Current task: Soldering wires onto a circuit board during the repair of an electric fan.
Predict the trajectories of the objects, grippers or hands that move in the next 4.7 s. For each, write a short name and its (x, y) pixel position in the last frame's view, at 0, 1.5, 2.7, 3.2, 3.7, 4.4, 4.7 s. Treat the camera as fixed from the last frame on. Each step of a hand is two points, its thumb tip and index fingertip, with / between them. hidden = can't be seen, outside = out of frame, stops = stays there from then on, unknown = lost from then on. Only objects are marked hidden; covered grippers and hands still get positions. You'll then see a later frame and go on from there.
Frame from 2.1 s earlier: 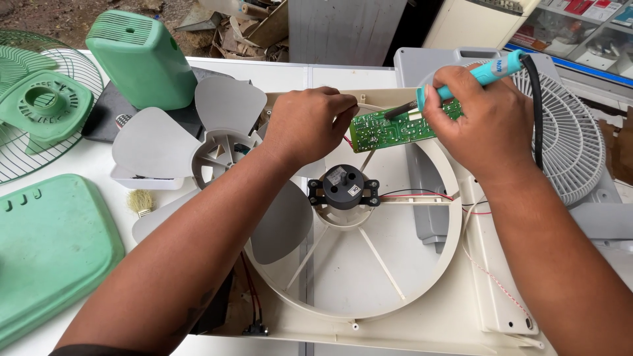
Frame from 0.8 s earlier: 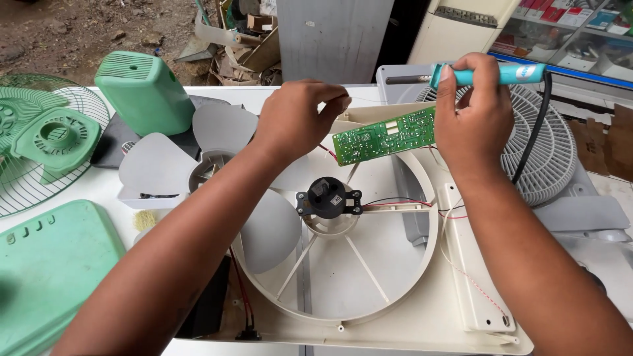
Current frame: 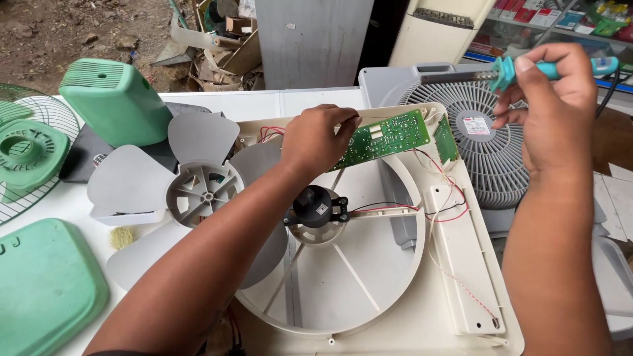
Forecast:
teal soldering iron: (512, 72) (499, 94) (485, 101) (486, 101) (481, 101) (472, 106) (471, 109)
thin solder wire: (374, 118) (376, 124) (377, 133) stops
left hand: (354, 119)/(356, 123) (357, 124)/(359, 122) (360, 135)/(359, 136) stops
right hand: (520, 60)/(531, 62) (483, 87)/(491, 82) (466, 97)/(470, 94) (466, 97)/(469, 94) (462, 96)/(466, 94) (452, 103)/(456, 99) (450, 110)/(454, 104)

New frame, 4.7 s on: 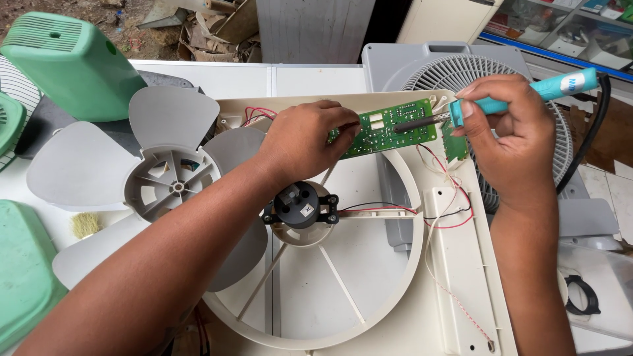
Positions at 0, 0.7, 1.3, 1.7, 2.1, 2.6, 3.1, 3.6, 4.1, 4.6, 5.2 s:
teal soldering iron: (493, 105) (504, 99) (495, 101) (491, 104) (492, 105) (491, 105) (493, 105) (507, 99) stops
left hand: (353, 127)/(355, 126) (351, 124)/(354, 123) (351, 126)/(354, 125) (352, 127)/(355, 125) (351, 128)/(355, 127) (352, 129)/(355, 127) (343, 117)/(346, 116) (347, 122)/(351, 123) stops
right hand: (466, 104)/(472, 97) (481, 93)/(486, 88) (471, 97)/(476, 92) (465, 103)/(470, 97) (464, 104)/(469, 99) (466, 102)/(471, 97) (465, 102)/(470, 98) (483, 92)/(493, 87) (482, 94)/(491, 88) (480, 95)/(489, 90) (478, 95)/(486, 91)

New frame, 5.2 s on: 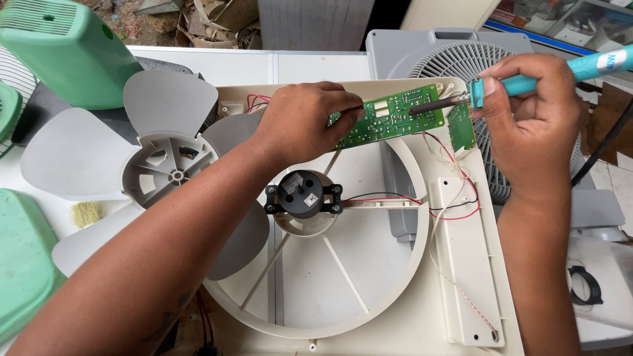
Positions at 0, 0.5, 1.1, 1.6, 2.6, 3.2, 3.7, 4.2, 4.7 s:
teal soldering iron: (518, 85) (509, 87) (505, 89) (506, 89) (506, 89) (487, 96) (485, 98) (486, 99) (492, 93)
thin solder wire: (378, 110) (377, 112) (378, 115) (373, 109) (369, 115) stops
left hand: (355, 111)/(359, 109) (355, 112)/(357, 112) (356, 113)/(359, 114) (347, 108)/(352, 109) (346, 112)/(347, 115) stops
right hand: (491, 80)/(499, 76) (480, 83)/(491, 78) (474, 87)/(486, 82) (476, 87)/(488, 82) (475, 85)/(486, 81) (460, 98)/(468, 87) (455, 101)/(463, 96) (455, 100)/(464, 100) (462, 93)/(473, 88)

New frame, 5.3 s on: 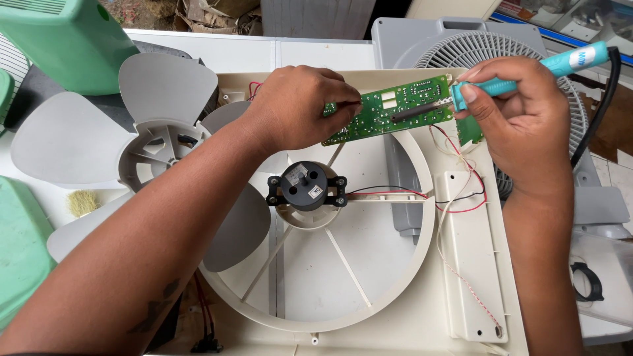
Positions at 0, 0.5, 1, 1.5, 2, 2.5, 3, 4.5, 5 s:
teal soldering iron: (498, 87) (499, 87) (504, 86) (525, 78) (507, 81) (499, 85) (500, 85) (519, 79) (512, 81)
right hand: (467, 88)/(477, 81) (469, 89)/(478, 82) (472, 84)/(484, 79) (492, 71)/(506, 66) (476, 79)/(490, 73) (469, 84)/(478, 78) (470, 83)/(481, 78) (488, 72)/(501, 68) (482, 76)/(494, 71)

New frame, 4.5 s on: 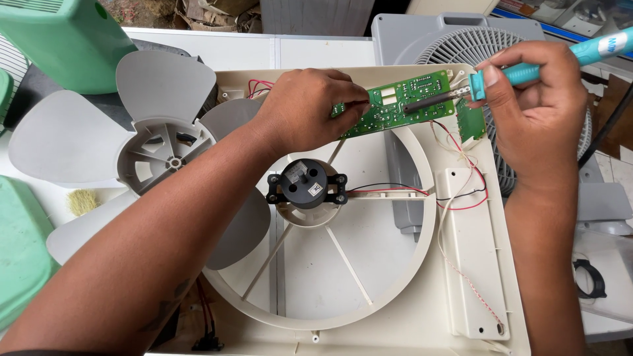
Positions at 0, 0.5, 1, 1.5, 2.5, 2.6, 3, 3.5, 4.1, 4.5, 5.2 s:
teal soldering iron: (520, 74) (513, 76) (511, 78) (512, 79) (535, 71) (535, 71) (543, 69) (545, 66) (543, 65) (534, 66) (533, 68)
thin solder wire: (382, 107) (381, 108) (380, 108) (378, 105) (378, 94) (378, 93) (382, 91) (387, 93) stops
left hand: (361, 106)/(365, 105) (361, 105)/(364, 106) (360, 104)/(363, 105) (358, 102)/(360, 105) (357, 92)/(360, 94) (357, 89)/(359, 91) (359, 92)/(363, 94) (364, 94)/(367, 97) (370, 95)/(370, 99) stops
right hand: (489, 67)/(501, 62) (483, 71)/(495, 67) (478, 74)/(492, 70) (480, 75)/(491, 72) (517, 57)/(531, 53) (513, 58)/(527, 54) (520, 55)/(531, 53) (524, 50)/(536, 48) (523, 49)/(533, 48) (509, 55)/(520, 52) (508, 57)/(520, 55)

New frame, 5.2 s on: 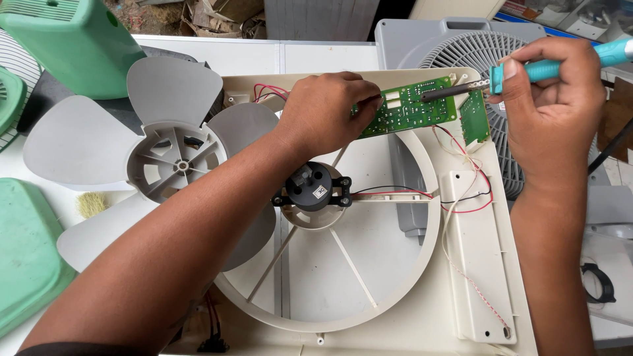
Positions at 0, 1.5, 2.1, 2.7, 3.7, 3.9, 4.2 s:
teal soldering iron: (537, 71) (525, 70) (524, 71) (549, 63) (539, 68) (533, 71) (528, 72)
right hand: (512, 60)/(523, 58) (495, 62)/(509, 58) (495, 63)/(507, 60) (534, 47)/(546, 45) (515, 54)/(533, 52) (511, 58)/(526, 55) (503, 61)/(516, 59)

